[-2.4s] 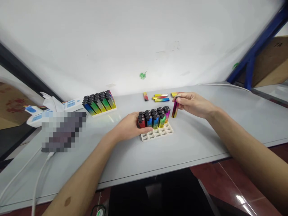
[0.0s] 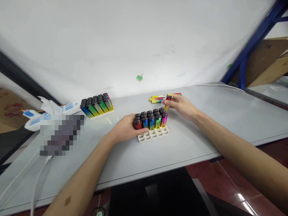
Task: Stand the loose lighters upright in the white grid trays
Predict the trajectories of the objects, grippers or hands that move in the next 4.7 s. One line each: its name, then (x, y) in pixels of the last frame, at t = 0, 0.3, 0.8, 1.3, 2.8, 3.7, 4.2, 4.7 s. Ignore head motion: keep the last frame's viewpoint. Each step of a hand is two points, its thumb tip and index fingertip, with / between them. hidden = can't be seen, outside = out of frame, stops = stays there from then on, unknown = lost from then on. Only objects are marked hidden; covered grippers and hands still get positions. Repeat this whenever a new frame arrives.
red and yellow lighter: (168, 103) (169, 103) (177, 101) (175, 103) (139, 124) stops
blue and yellow lighter: (157, 101) (157, 101) (157, 101) (157, 101) hidden (165, 102) (171, 99) (166, 103)
white grid tray: (153, 133) (154, 133) (154, 133) (154, 133) (155, 133) (153, 128) (152, 126) (152, 126)
left hand: (150, 130)/(144, 123) (149, 130)/(144, 123) (149, 133)/(146, 123) (147, 135)/(142, 126) (146, 139)/(144, 127) (146, 130)/(142, 122) stops
right hand: (164, 102)/(165, 103) (166, 94)/(167, 104) (173, 92)/(179, 103) (170, 96)/(177, 105) (147, 111)/(147, 110) (167, 105)/(168, 102) (166, 95)/(169, 97) (161, 96)/(168, 102)

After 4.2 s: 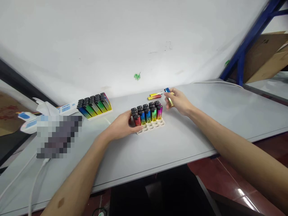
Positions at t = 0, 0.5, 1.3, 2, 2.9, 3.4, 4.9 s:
blue and yellow lighter: (169, 97) (164, 101) (167, 100) (167, 99) (144, 119) stops
left hand: (144, 127)/(138, 120) (144, 127)/(139, 119) (144, 127)/(139, 119) (144, 127)/(139, 116) (146, 129)/(141, 113) stops
right hand: (163, 94)/(167, 95) (159, 94)/(166, 101) (163, 92)/(170, 103) (162, 93)/(166, 99) (144, 120)/(143, 116) (162, 99)/(160, 93) (157, 96)/(161, 98)

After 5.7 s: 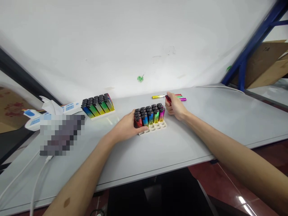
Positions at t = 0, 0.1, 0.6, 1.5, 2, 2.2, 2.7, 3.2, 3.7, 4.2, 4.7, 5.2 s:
red and yellow lighter: (168, 100) (170, 100) (170, 100) (168, 110) (153, 119) stops
silver and yellow lighter: (158, 97) (158, 97) (158, 97) (158, 97) (158, 97) (158, 97) (158, 97) (157, 98) (157, 101) (166, 100) (169, 97) (168, 97)
left hand: (149, 128)/(142, 114) (149, 128)/(142, 115) (148, 127)/(142, 114) (150, 125)/(139, 103) (151, 124)/(137, 101) (152, 124)/(136, 101) (154, 124)/(138, 102) (152, 124)/(139, 102) (151, 124)/(138, 102) (150, 125)/(138, 102) (150, 123)/(137, 101) (148, 121)/(137, 102)
right hand: (166, 92)/(171, 103) (167, 93)/(172, 103) (167, 93)/(172, 104) (164, 100)/(165, 99) (150, 118)/(152, 114) (148, 119)/(150, 115) (163, 100)/(161, 94) (161, 104)/(159, 96) (161, 104)/(160, 102) (164, 92)/(166, 93) (162, 93)/(164, 96) (165, 88)/(167, 100)

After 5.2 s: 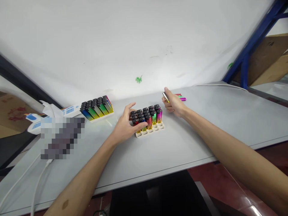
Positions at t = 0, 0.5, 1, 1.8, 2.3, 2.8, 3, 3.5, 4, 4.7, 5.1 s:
silver and yellow lighter: (166, 98) (166, 99) (165, 100) (159, 111) (154, 119) stops
purple and yellow lighter: (180, 100) (180, 100) (180, 100) (180, 100) (180, 100) (180, 100) (178, 100) (166, 102) stops
right hand: (163, 89)/(166, 101) (164, 93)/(170, 102) (162, 94)/(168, 103) (158, 104)/(160, 102) (156, 118)/(156, 114) (176, 98)/(175, 96) (183, 103)/(181, 98) (171, 104)/(174, 104) (163, 95)/(161, 102) (162, 94)/(168, 106) (161, 97)/(168, 106)

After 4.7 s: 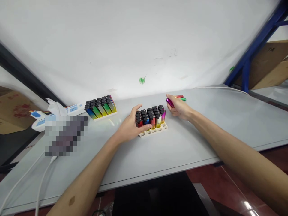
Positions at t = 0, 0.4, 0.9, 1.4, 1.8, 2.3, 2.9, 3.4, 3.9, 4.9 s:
purple and yellow lighter: (170, 103) (169, 104) (169, 104) (171, 109) (166, 117) stops
green and yellow lighter: (180, 100) (180, 100) (180, 100) hidden hidden hidden (178, 99) (174, 100) (171, 101) (173, 102)
left hand: (152, 125)/(142, 105) (152, 125)/(142, 105) (151, 124)/(142, 105) (151, 125)/(142, 105) (152, 125)/(142, 105) (151, 125)/(142, 105) (151, 129)/(138, 104) (147, 130)/(142, 123) (146, 126)/(138, 121) (146, 126)/(139, 121)
right hand: (166, 95)/(171, 107) (164, 98)/(171, 107) (165, 98)/(172, 106) (167, 102)/(172, 108) (168, 114)/(169, 112) (167, 119)/(169, 115) (181, 104)/(182, 99) (173, 101)/(176, 101) (167, 93)/(166, 103) (169, 94)/(174, 105)

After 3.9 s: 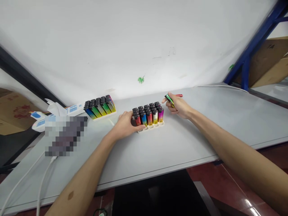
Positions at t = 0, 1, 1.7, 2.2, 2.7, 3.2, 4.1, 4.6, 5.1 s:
green and yellow lighter: (170, 100) (172, 101) (173, 98) (147, 120) (144, 122) (141, 123) stops
red and yellow lighter: (176, 95) (176, 95) (176, 95) (176, 95) (176, 95) (176, 95) (176, 95) (172, 99) (167, 100)
left hand: (145, 126)/(137, 120) (146, 125)/(138, 120) (145, 130)/(139, 118) (145, 135)/(140, 120) (146, 132)/(141, 121) (146, 130)/(140, 122) (147, 130)/(141, 113) (147, 130)/(139, 110) (146, 132)/(140, 109)
right hand: (166, 92)/(165, 102) (167, 93)/(173, 104) (168, 91)/(165, 97) (144, 127)/(147, 114) (136, 129)/(143, 120) (139, 124)/(137, 119) (179, 100)/(181, 95) (177, 101)/(177, 99) (170, 99)/(174, 98)

